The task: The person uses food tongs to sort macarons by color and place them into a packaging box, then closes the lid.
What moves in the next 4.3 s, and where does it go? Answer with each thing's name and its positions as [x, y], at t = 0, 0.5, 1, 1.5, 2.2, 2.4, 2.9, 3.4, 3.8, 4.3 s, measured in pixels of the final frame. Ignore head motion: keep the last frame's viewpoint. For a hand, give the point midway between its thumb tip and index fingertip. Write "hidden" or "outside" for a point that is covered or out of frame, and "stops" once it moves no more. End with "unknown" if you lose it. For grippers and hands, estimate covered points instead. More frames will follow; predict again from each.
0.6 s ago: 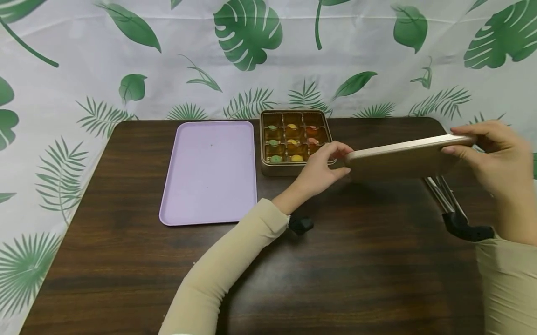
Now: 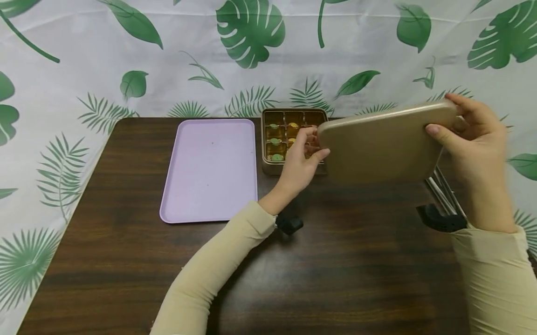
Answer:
square gold metal box lid: [385, 144] [344, 127] [327, 125] [314, 123] [297, 130] stops
left hand: [328, 141] [294, 109] [304, 119] [295, 141] [283, 142] [284, 143] unknown
right hand: [438, 113] [392, 117] [368, 115] [348, 117] [320, 142] [321, 142] [321, 142] [325, 130] stops

